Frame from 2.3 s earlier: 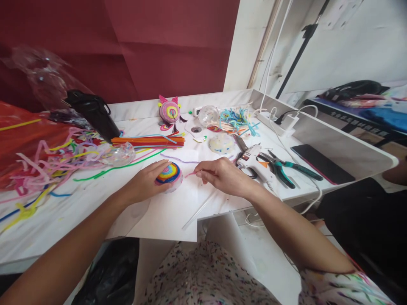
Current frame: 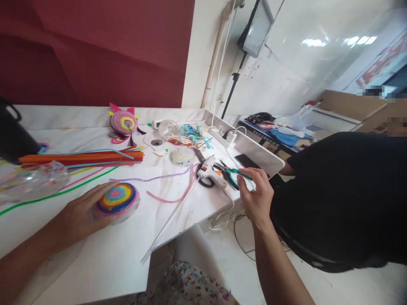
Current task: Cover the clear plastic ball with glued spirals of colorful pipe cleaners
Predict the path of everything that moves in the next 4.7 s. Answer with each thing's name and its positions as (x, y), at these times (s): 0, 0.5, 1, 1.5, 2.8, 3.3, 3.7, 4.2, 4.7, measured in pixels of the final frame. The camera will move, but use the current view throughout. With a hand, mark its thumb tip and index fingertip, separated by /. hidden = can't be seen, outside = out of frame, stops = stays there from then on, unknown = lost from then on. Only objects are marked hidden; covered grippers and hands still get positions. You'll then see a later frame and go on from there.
white hot glue gun: (211, 171) (208, 169) (212, 163) (220, 155) (165, 213) (161, 215) stops
left hand: (116, 206)/(117, 184) (116, 204)/(117, 184) (119, 205)/(119, 184) (119, 206)/(120, 184) (125, 213)/(125, 183) stops
right hand: (241, 175)/(237, 172) (214, 181)/(210, 171) (216, 172)/(213, 165) (218, 160)/(220, 166) (166, 233)/(161, 236) (159, 235)/(166, 251) (160, 235)/(170, 249) (159, 236)/(163, 245) unknown

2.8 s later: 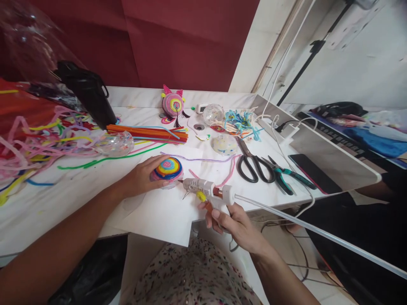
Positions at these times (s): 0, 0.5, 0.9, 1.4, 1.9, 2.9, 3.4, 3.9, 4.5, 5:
white hot glue gun: (210, 191) (206, 191) (206, 192) (205, 192) (205, 194) (203, 196) (205, 193) (209, 188) (212, 184) (215, 179)
right hand: (210, 208)/(200, 210) (203, 208)/(204, 223) (204, 209)/(208, 223) (203, 209)/(202, 218) unknown

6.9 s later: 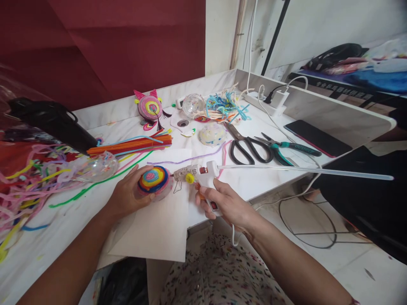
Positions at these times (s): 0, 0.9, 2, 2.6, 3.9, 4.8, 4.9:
white hot glue gun: (201, 175) (202, 179) (200, 186) (208, 172) (238, 143) (242, 152) (242, 152)
pink pipe cleaner: (223, 162) (223, 162) (223, 162) (223, 162) (223, 162) (192, 191) (192, 193)
right hand: (197, 190)/(199, 202) (199, 195)/(201, 210) (194, 204)/(199, 219) (202, 188)/(203, 198) (249, 154)/(243, 148) (180, 199)/(181, 206) (177, 201)/(178, 208)

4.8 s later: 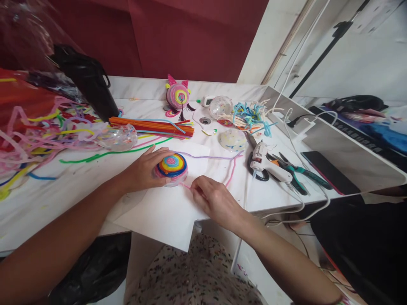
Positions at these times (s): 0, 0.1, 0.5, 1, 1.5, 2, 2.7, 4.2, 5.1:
pink pipe cleaner: (226, 183) (223, 185) (218, 182) (222, 182) (223, 180) (223, 181) (227, 179) (234, 176) (234, 175)
right hand: (194, 189)/(193, 196) (190, 190)/(189, 197) (182, 185)/(184, 191) (187, 182)/(189, 188) (188, 180)/(189, 186) (187, 180)/(188, 186) (186, 180)/(189, 184) (186, 174)/(186, 175) (186, 173)/(185, 174)

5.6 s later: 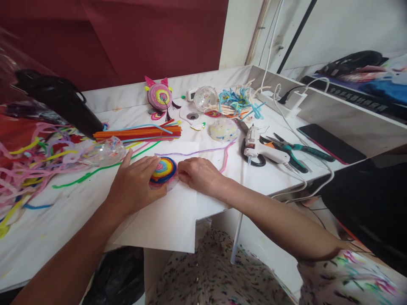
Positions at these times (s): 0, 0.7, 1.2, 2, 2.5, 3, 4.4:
pink pipe cleaner: (221, 170) (217, 160) (212, 155) (209, 151) stops
right hand: (180, 175)/(180, 178) (181, 171)/(179, 175) (178, 167)/(178, 170) (180, 163)/(177, 167) (180, 161)/(176, 166) (182, 160)/(178, 165) (177, 165)/(174, 170)

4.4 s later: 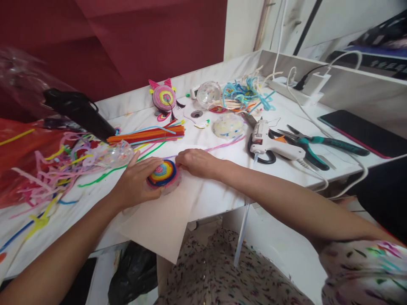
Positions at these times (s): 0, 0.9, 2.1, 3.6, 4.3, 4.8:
ball with rainbow pipe cleaner spiral: (165, 175) (164, 175) (159, 179) (159, 178) (156, 180) (156, 180)
pink pipe cleaner: (214, 148) (216, 149) (216, 153) (227, 159) (227, 161) (227, 163)
white paper sheet: (162, 214) (163, 218) (145, 217) (153, 212) (162, 210) (163, 209)
left hand: (159, 183)/(165, 164) (167, 190)/(165, 163) (156, 193)/(164, 167) (164, 189)/(162, 169) (163, 194)/(160, 171) (161, 189)/(158, 170)
right hand: (180, 165)/(178, 170) (181, 167)/(178, 170) (176, 174)/(175, 178) (174, 172)/(173, 174) (172, 174)/(170, 177) (169, 172)/(170, 175)

